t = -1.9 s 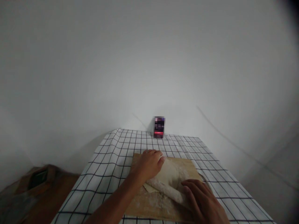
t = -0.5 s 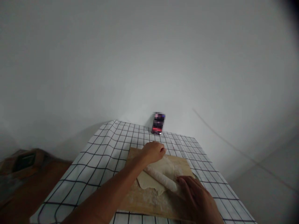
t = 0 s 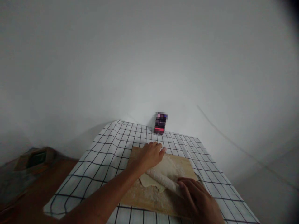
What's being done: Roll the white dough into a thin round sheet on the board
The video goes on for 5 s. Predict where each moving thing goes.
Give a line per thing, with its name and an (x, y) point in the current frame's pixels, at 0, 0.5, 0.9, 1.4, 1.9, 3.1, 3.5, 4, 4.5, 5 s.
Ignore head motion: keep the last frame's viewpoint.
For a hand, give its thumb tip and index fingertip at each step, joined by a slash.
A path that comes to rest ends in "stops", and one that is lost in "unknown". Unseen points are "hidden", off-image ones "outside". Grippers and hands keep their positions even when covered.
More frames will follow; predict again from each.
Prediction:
floured wooden rolling pin: (164, 181) (163, 187) (164, 184) (163, 171) (162, 181) (160, 175) (161, 166) (162, 173) (160, 166) (160, 160)
left hand: (165, 149)/(161, 151) (161, 156)/(159, 157) (162, 161)/(160, 161) (160, 145)/(157, 149) (155, 156)/(157, 152) (155, 158)/(155, 151) (154, 152)/(152, 151) (155, 157)/(154, 152) (153, 150)/(151, 147) (151, 145)/(148, 142)
right hand: (181, 185)/(176, 184) (174, 199)/(175, 188) (175, 192)/(175, 187) (181, 172)/(176, 171) (175, 191)/(172, 179) (177, 177)/(174, 168) (173, 156)/(170, 151) (177, 169)/(172, 161) (172, 155)/(169, 155) (168, 147)/(166, 149)

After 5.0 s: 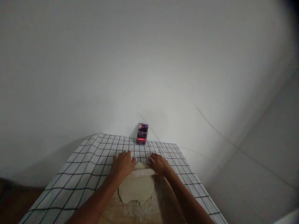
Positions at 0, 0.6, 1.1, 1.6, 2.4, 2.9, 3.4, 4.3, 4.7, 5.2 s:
floured wooden rolling pin: (142, 173) (143, 192) (144, 185) (143, 177) (140, 190) (138, 198) (135, 206) (142, 173) (143, 167) (143, 172)
left hand: (133, 158)/(130, 156) (135, 184)/(134, 171) (135, 174)/(136, 160) (141, 157)/(138, 154) (132, 173)/(135, 163) (127, 187)/(133, 172) (122, 199)/(129, 179) (136, 156)/(132, 163) (139, 152)/(134, 158) (136, 159)/(134, 162)
right hand: (149, 158)/(149, 160) (159, 195)/(156, 183) (156, 179)/(153, 175) (155, 170)/(155, 165) (156, 191)/(154, 181) (150, 204)/(151, 190) (147, 218)/(147, 201) (152, 160)/(153, 166) (153, 151)/(154, 156) (152, 162)/(151, 166)

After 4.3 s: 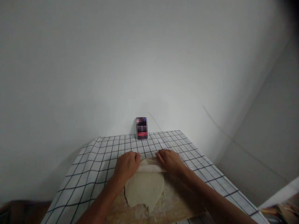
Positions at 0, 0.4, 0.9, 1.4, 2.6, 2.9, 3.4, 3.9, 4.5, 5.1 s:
floured wooden rolling pin: (149, 169) (149, 162) (149, 168) (148, 184) (150, 181) (153, 191) (150, 180) (153, 188) (150, 176) (154, 185)
left hand: (138, 153)/(136, 160) (141, 148)/(138, 155) (139, 156)/(138, 160) (140, 189)/(140, 177) (136, 181)/(139, 169) (139, 193)/(141, 174) (137, 177)/(138, 166) (143, 183)/(141, 170) (139, 171)/(138, 163) (145, 184)/(144, 170)
right hand: (157, 153)/(159, 159) (156, 143)/(158, 148) (157, 156)/(157, 159) (162, 182)/(161, 179) (159, 164)/(154, 159) (167, 180)/(162, 169) (158, 162)/(155, 157) (167, 179)/(161, 170) (155, 156)/(152, 155) (164, 172)/(159, 165)

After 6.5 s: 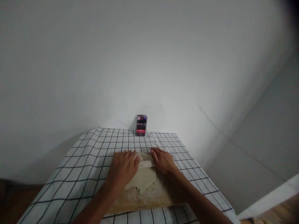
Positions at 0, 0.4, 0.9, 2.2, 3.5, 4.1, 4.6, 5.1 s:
floured wooden rolling pin: (145, 164) (141, 154) (141, 157) (142, 154) (144, 151) (142, 162) (143, 163) (143, 153)
left hand: (139, 156)/(137, 154) (133, 141)/(129, 147) (132, 145)/(130, 148) unknown
right hand: (153, 151)/(150, 152) (146, 140)/(149, 146) (152, 148)/(152, 150) (151, 144)/(150, 148) (151, 141)/(152, 145) (152, 165)/(153, 156) (152, 162)/(151, 155) (154, 149)/(152, 148)

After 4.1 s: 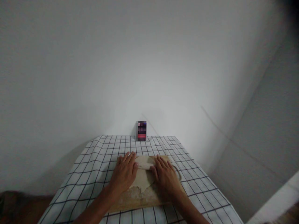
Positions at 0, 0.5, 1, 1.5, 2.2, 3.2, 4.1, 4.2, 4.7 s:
floured wooden rolling pin: (144, 166) (144, 166) (145, 157) (144, 161) (143, 155) (142, 159) (140, 168) (140, 165) (140, 164)
left hand: (137, 164)/(136, 155) (136, 161)/(138, 157) (140, 148)/(140, 147) (141, 168)/(140, 157) (137, 148)/(135, 147) (135, 151)/(134, 150) (130, 160)/(131, 159) (130, 157)/(131, 159) (130, 157)/(132, 154)
right hand: (153, 168)/(154, 159) (153, 164)/(152, 159) (154, 153)/(153, 152) (152, 152)/(153, 158) (153, 151)/(153, 155) (154, 151)/(154, 157) (149, 157)/(154, 164) (150, 156)/(153, 163) (150, 158)/(149, 160)

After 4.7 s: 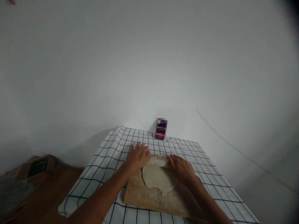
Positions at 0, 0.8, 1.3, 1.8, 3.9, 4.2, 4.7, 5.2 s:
floured wooden rolling pin: (157, 162) (162, 166) (183, 160) (186, 159) (185, 158) (181, 162) (165, 179) (165, 175)
white dough sheet: (159, 175) (159, 175) (159, 175) (159, 175) (167, 169) (163, 173) stops
left hand: (148, 152)/(150, 149) (138, 164)/(141, 155) (170, 169)/(168, 158) (170, 167)/(170, 159) (163, 157)/(158, 158) (148, 162)/(141, 169) (156, 170)/(158, 163) (155, 168)/(156, 158)
right hand: (169, 158)/(168, 160) (179, 181)/(178, 178) (194, 172)/(189, 180) (196, 172)/(192, 181) (195, 173)/(192, 182) (191, 174)/(189, 182) (182, 172)/(182, 181) (177, 166)/(171, 160)

